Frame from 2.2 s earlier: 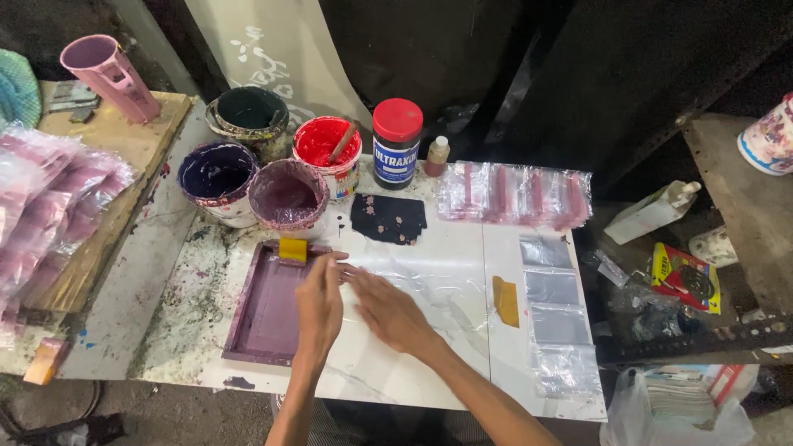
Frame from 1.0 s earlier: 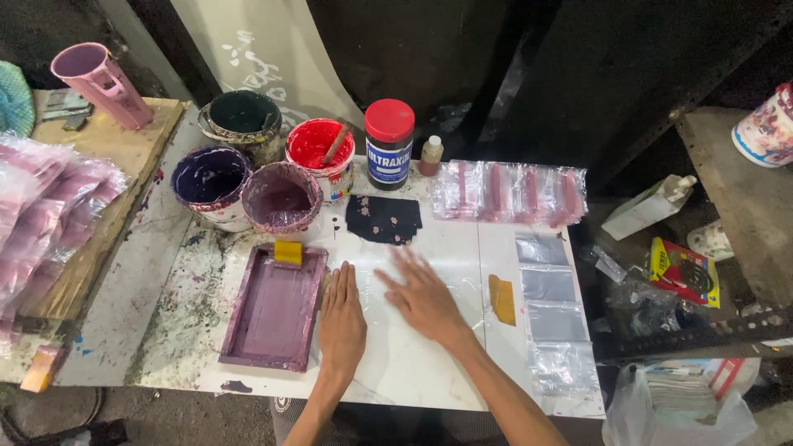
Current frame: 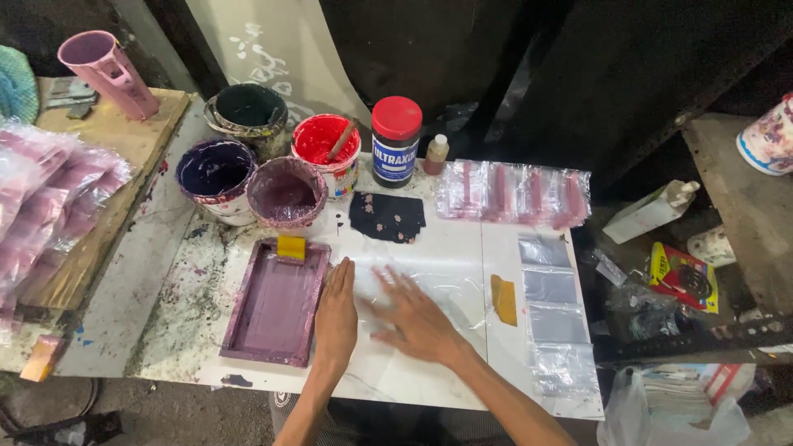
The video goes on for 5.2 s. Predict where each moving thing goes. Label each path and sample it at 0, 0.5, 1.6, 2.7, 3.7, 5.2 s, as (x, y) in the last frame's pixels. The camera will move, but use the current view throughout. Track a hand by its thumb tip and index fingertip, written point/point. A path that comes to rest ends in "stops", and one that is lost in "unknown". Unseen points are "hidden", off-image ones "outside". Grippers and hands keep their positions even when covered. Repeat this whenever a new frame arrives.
left hand: (337, 301)/(349, 262) (338, 302)/(351, 267) (341, 297)/(342, 258) (313, 304)/(345, 247) (338, 314)/(362, 263) (430, 359)/(438, 333)
right hand: (369, 334)/(353, 299) (374, 333)/(363, 296) (364, 333)/(353, 295) (341, 335)/(340, 293) (384, 344)/(369, 307) (439, 295)/(434, 267)

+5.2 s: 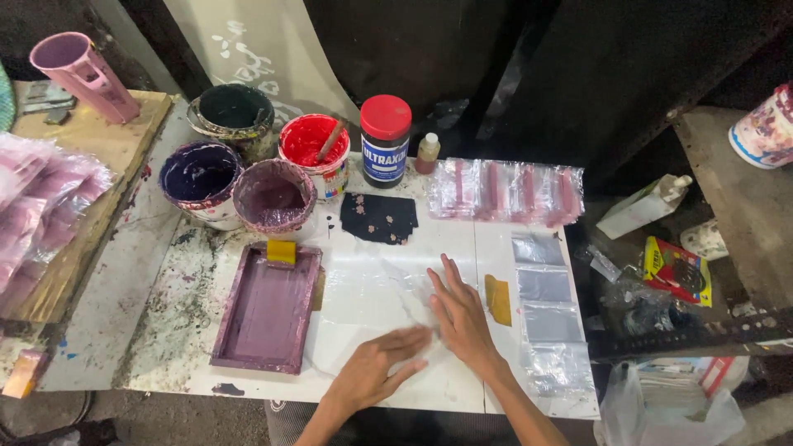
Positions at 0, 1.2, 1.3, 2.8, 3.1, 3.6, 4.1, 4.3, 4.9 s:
left hand: (425, 364)/(433, 337) (359, 290)/(353, 261) (360, 290)/(355, 260) (383, 331)/(384, 298) (405, 349)/(414, 323) (430, 365)/(439, 363) (450, 363)/(451, 327) (460, 357)/(467, 330) (489, 341)/(480, 304)
right hand: (433, 298)/(427, 270) (387, 360)/(370, 320) (385, 333)/(378, 291) (409, 330)/(396, 305) (447, 304)/(436, 274) (437, 322)/(427, 288) (462, 314)/(455, 294) (486, 298)/(478, 279) (509, 286)/(496, 267)

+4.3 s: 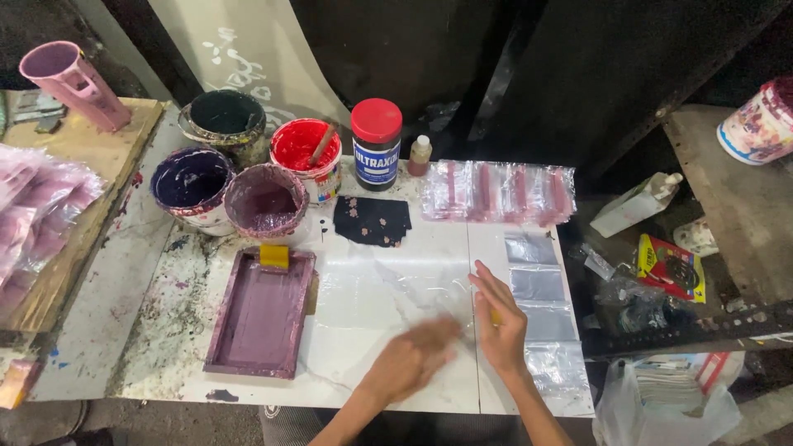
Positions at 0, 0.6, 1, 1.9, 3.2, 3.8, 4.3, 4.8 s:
purple-stained screen printing frame: (260, 313) (260, 313) (260, 313) (260, 313) (260, 313) (260, 313) (261, 314) (280, 312)
left hand: (452, 356)/(460, 329) (482, 340)/(473, 303) (488, 323)/(482, 294) (438, 325)/(441, 295) (399, 343)/(400, 306) (277, 282)/(278, 290) (261, 269)/(238, 286) (252, 281)/(250, 296)
right hand: (477, 296)/(469, 277) (500, 284)/(487, 265) (509, 285)/(496, 264) (503, 288)/(493, 267) (419, 345)/(400, 334) (370, 306)/(356, 299) (307, 307)/(308, 285) (321, 305)/(321, 280)

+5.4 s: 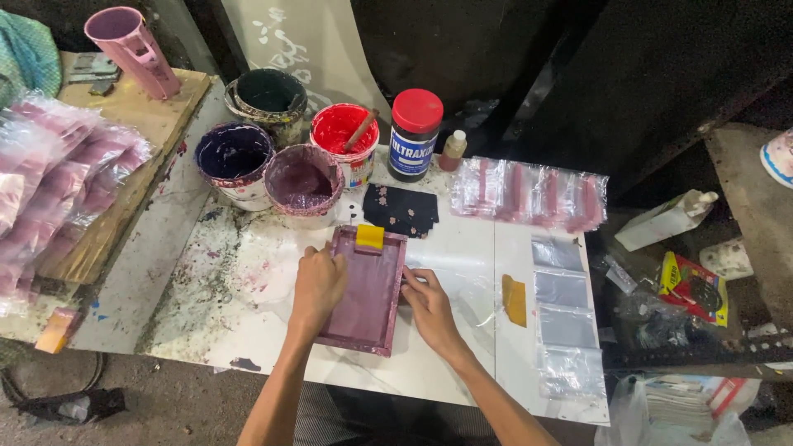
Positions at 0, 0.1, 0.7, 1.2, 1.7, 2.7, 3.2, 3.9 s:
left hand: (336, 260)/(330, 257) (336, 259)/(328, 255) (326, 255)/(327, 261) (320, 268)/(325, 267) (319, 268)/(328, 265) (315, 267)/(325, 263) (348, 306)/(323, 257) (327, 356)/(327, 261)
right hand: (406, 287)/(403, 266) (404, 286)/(402, 265) (404, 283)/(401, 263) (407, 303)/(396, 291) (405, 301)/(393, 290) (402, 302)/(394, 287) (409, 263)/(405, 249) (365, 242)/(365, 238)

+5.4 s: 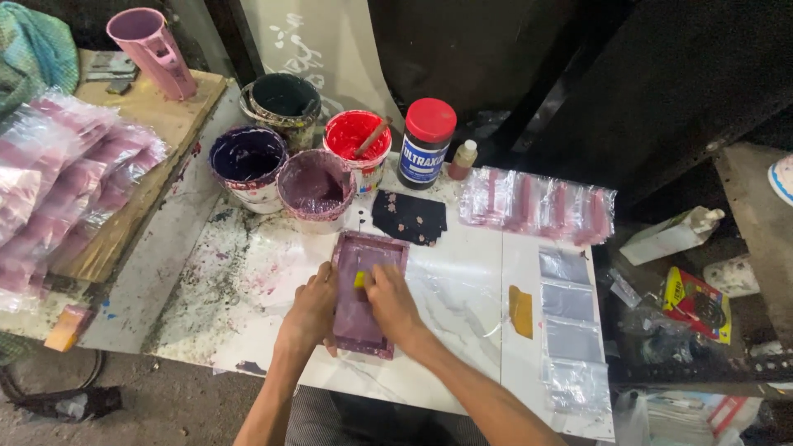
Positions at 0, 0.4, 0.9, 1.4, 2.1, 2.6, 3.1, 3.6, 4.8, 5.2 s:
small yellow squeegee: (364, 281) (349, 330) (374, 258) (369, 265) (350, 327) (375, 242) stops
left hand: (332, 357)/(333, 270) (332, 356)/(332, 270) (331, 351)/(333, 268) (330, 348)/(335, 272) (335, 357)/(332, 271) (332, 355)/(333, 270) (334, 357)/(334, 271) (334, 281)/(327, 254) (335, 277)/(336, 264) (335, 276)/(336, 265)
right hand: (366, 288)/(366, 279) (363, 339)/(357, 333) (374, 262)/(374, 264) (371, 270)/(370, 269) (362, 332)/(360, 335) (375, 242)/(374, 238) (376, 241)/(372, 229) (421, 283)/(413, 268) (407, 308)/(407, 288) (407, 309)/(407, 287)

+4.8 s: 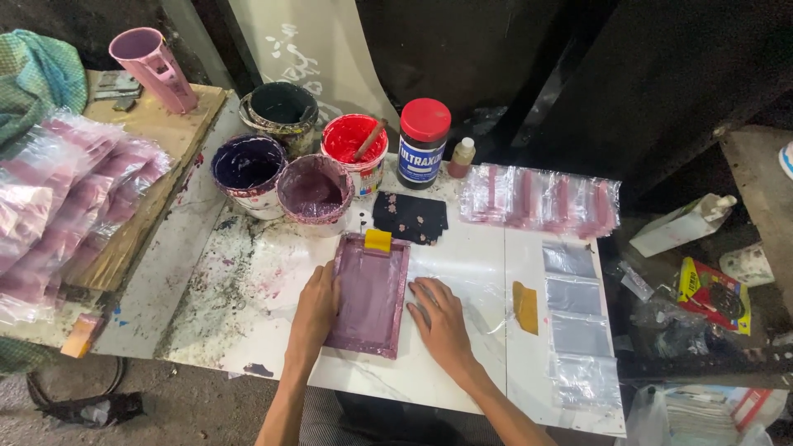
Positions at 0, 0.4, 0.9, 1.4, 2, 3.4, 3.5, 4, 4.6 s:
purple-stained screen printing frame: (367, 296) (367, 295) (367, 296) (368, 295) (367, 292) (420, 300) (417, 301) (410, 302) (406, 300)
small yellow squeegee: (378, 240) (378, 240) (378, 240) (378, 240) (376, 235) (433, 243) (429, 244) (422, 245) (417, 245)
left hand: (337, 278)/(338, 266) (337, 278)/(338, 267) (337, 277)/(337, 267) (336, 278)/(339, 267) (337, 275)/(337, 264) (355, 275)/(367, 267) (359, 278)/(373, 271) (361, 284)/(378, 278) (360, 285)/(373, 275)
right hand: (410, 307)/(409, 286) (410, 308)/(409, 286) (409, 308)/(409, 286) (410, 308)/(409, 286) (418, 303)/(415, 281) (453, 306)/(460, 289) (450, 304)/(455, 289) (443, 303)/(448, 288) (440, 301)/(444, 286)

